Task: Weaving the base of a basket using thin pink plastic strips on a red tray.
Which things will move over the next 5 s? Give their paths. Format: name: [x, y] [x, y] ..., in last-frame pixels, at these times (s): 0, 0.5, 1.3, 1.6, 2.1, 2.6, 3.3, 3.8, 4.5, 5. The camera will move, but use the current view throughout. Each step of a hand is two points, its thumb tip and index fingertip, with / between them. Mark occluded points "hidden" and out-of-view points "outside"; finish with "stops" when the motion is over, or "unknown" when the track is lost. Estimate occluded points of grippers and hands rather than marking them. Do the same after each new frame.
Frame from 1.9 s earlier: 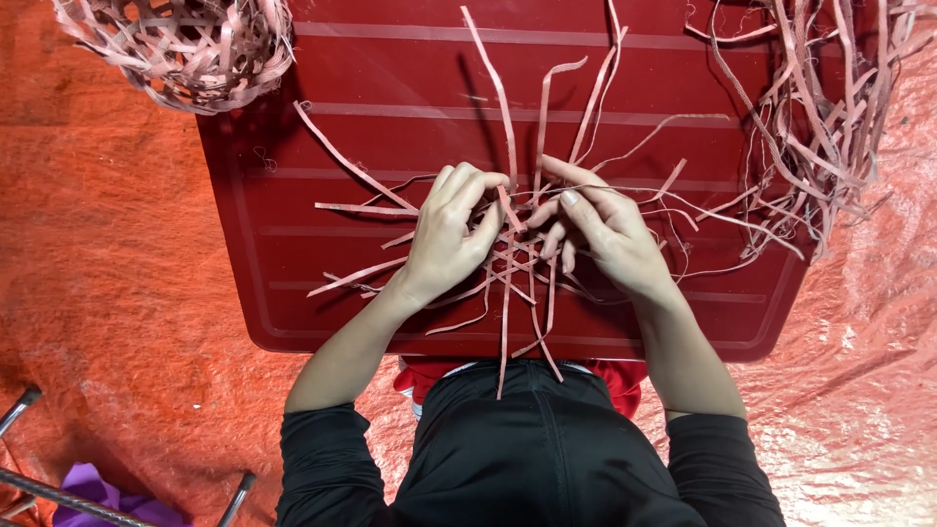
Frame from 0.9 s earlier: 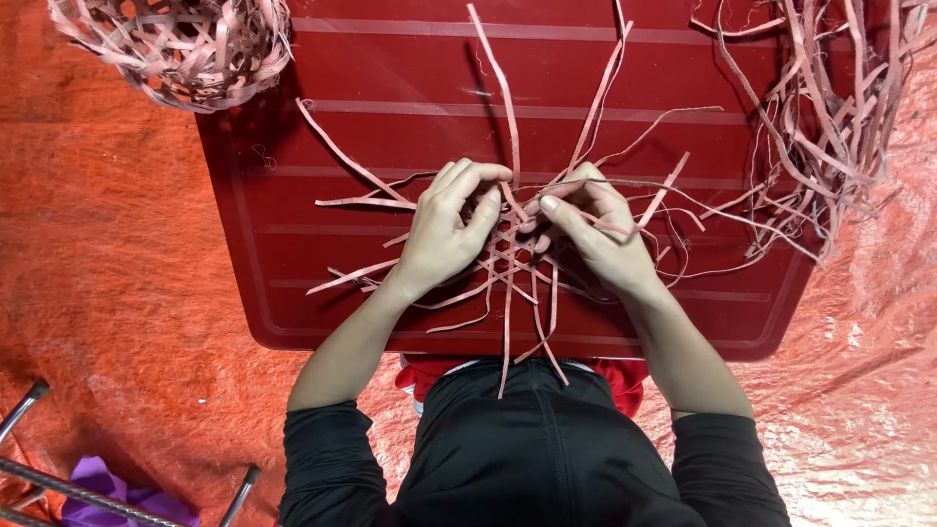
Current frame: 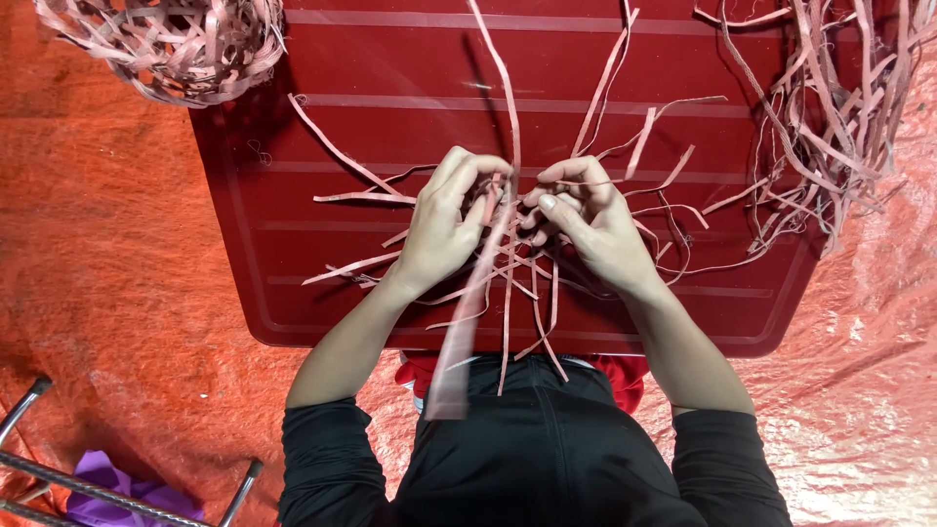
left hand: [495, 193]/[513, 165] [483, 168]/[503, 148] [487, 184]/[487, 178] [480, 180]/[483, 174] [479, 178]/[488, 173] [478, 176]/[489, 173] [479, 185]/[491, 176] [484, 192]/[492, 176] [452, 207]/[466, 209] [459, 204]/[477, 197]
right hand: [543, 199]/[542, 175] [555, 192]/[554, 144] [582, 189]/[571, 169] [567, 193]/[553, 179] [560, 193]/[546, 179] [571, 193]/[554, 179] [566, 194]/[556, 178] [553, 197]/[550, 180] [541, 211]/[539, 192] [525, 217]/[520, 202]

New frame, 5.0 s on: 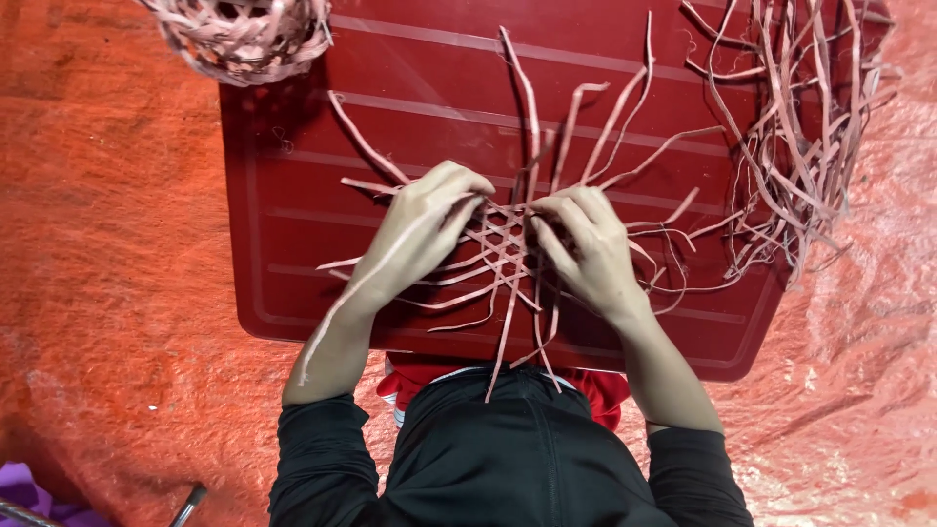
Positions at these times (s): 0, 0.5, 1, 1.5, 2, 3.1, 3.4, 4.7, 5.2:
pink woven basket base: [509, 239] [509, 242] [515, 246] [529, 251] [524, 246] [539, 243] stops
left hand: [478, 200]/[496, 193] [488, 223]/[495, 223] [479, 211]/[487, 158] [468, 205]/[428, 126] [504, 250]/[496, 230] [497, 216]/[514, 196] [509, 217]/[525, 201] [511, 213]/[529, 195] [504, 220]/[531, 195]
right hand: [535, 220]/[531, 205] [502, 213]/[495, 188] [511, 234]/[518, 226] [522, 213]/[533, 210] [516, 220]/[507, 207] [608, 175]/[600, 154] [562, 185]/[555, 173] [567, 191]/[562, 165] [558, 190]/[565, 156]

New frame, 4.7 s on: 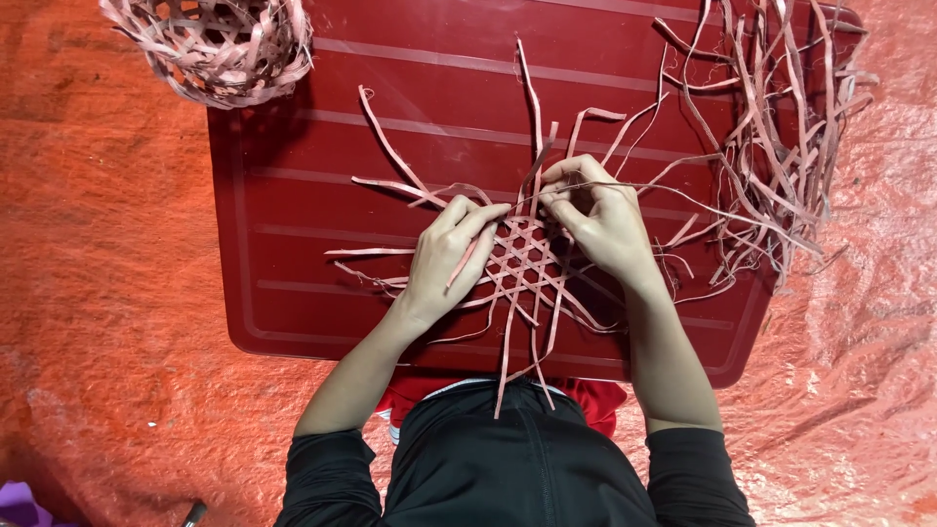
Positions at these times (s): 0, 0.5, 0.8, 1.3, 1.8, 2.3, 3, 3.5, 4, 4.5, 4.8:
pink woven basket base: [520, 253] [520, 253] [519, 252] [519, 229] [508, 234] [490, 235] [493, 231] [491, 233] [485, 240] [498, 241] [503, 247]
left hand: [492, 226]/[509, 209] [486, 233]/[511, 208] [484, 233]/[510, 206] [475, 218]/[465, 174] [506, 267]/[494, 238] [472, 256]/[468, 219] [471, 258]/[472, 209] [468, 256]/[477, 200] [482, 209]/[498, 167] [492, 225]/[492, 230] [513, 270]/[509, 265]
right hand: [546, 203]/[540, 178] [537, 203]/[543, 170] [526, 205]/[531, 193] [540, 176]/[531, 166] [525, 185]/[517, 173] [538, 192]/[524, 171] [543, 216]/[536, 198] [525, 216]/[521, 204] [507, 205]/[499, 191] [504, 213]/[497, 200] [509, 209]/[508, 207]

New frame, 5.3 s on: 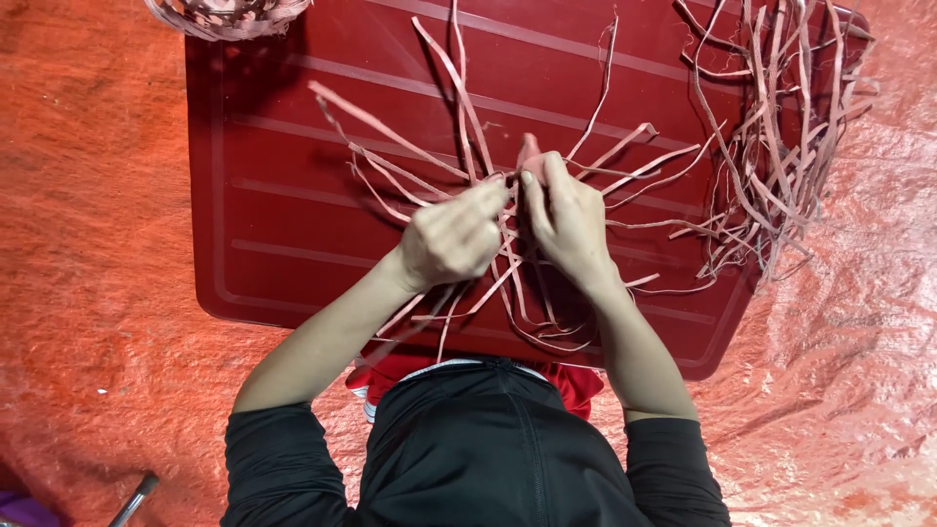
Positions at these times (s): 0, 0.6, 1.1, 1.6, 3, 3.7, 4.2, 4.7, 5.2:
left hand: [501, 226]/[490, 229] [480, 176]/[432, 115] [486, 196]/[493, 196] [492, 192]/[499, 197] [497, 202]/[519, 169] [494, 198]/[510, 158] [498, 203]/[515, 167] [494, 212]/[515, 193] [501, 212]/[523, 197]
right hand: [525, 176]/[523, 171] [524, 186]/[524, 179] [531, 183]/[526, 176] [540, 176]/[545, 128] [552, 231]/[552, 226] [541, 232]/[551, 207] [549, 183]/[545, 177] [534, 185]/[532, 146] [529, 187]/[522, 153]

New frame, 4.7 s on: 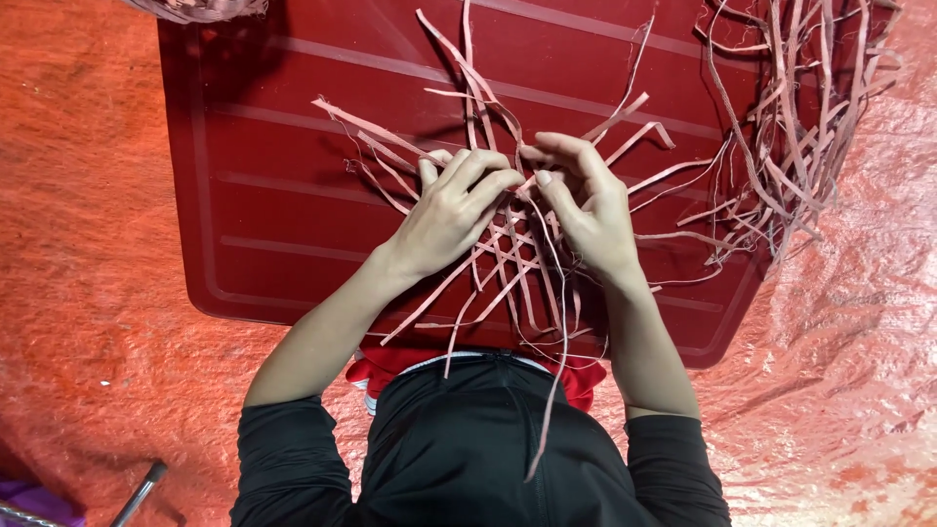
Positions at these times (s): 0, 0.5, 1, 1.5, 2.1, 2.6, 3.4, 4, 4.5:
pink woven basket base: [507, 222] [509, 225] [510, 227] [519, 235] [522, 236] [516, 236] [516, 234] [487, 197] [499, 203]
left hand: [495, 201]/[518, 181] [503, 202]/[526, 185] [507, 207]/[528, 192] [527, 219]/[534, 213] [505, 197]/[525, 196] [516, 195]/[526, 174] [523, 202]/[525, 193] [471, 146]/[470, 144] [477, 166]/[484, 150]
right hand: [538, 173]/[535, 132] [533, 176]/[525, 138] [544, 172]/[533, 134] [562, 170]/[556, 136] [558, 174]/[544, 171] [563, 210]/[539, 189] [544, 194]/[540, 137] [530, 199]/[518, 170] [548, 168]/[540, 144]

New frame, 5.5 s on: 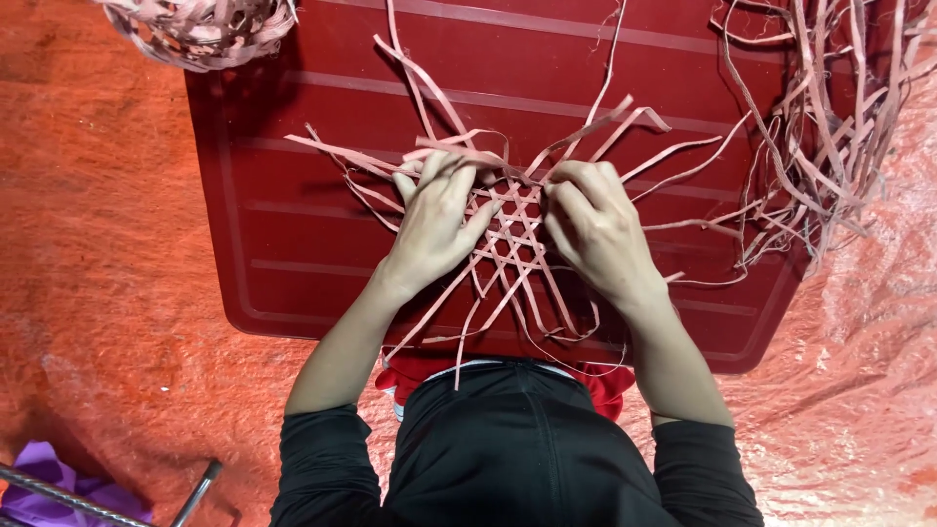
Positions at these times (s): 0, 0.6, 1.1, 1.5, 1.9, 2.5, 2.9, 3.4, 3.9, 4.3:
pink woven basket base: [507, 220] [508, 233] [506, 236] [514, 228] [525, 235] [528, 234] [520, 242] [522, 244] [532, 245] [533, 243]
left hand: [495, 205]/[490, 166] [507, 212]/[514, 183] [470, 185]/[474, 168] [459, 178]/[464, 168] [518, 203]/[535, 183] [526, 181]/[536, 164] [519, 188]/[528, 169] [515, 190]/[522, 185] [516, 200]/[542, 194] [527, 192]/[538, 175]
right hand: [551, 203]/[548, 196] [522, 194]/[518, 182] [527, 189]/[526, 183] [543, 183]/[541, 178] [551, 183]/[539, 176] [556, 181]/[535, 178] [544, 192]/[521, 194] [554, 194]/[528, 196] [548, 187]/[544, 184] [561, 171]/[561, 142]

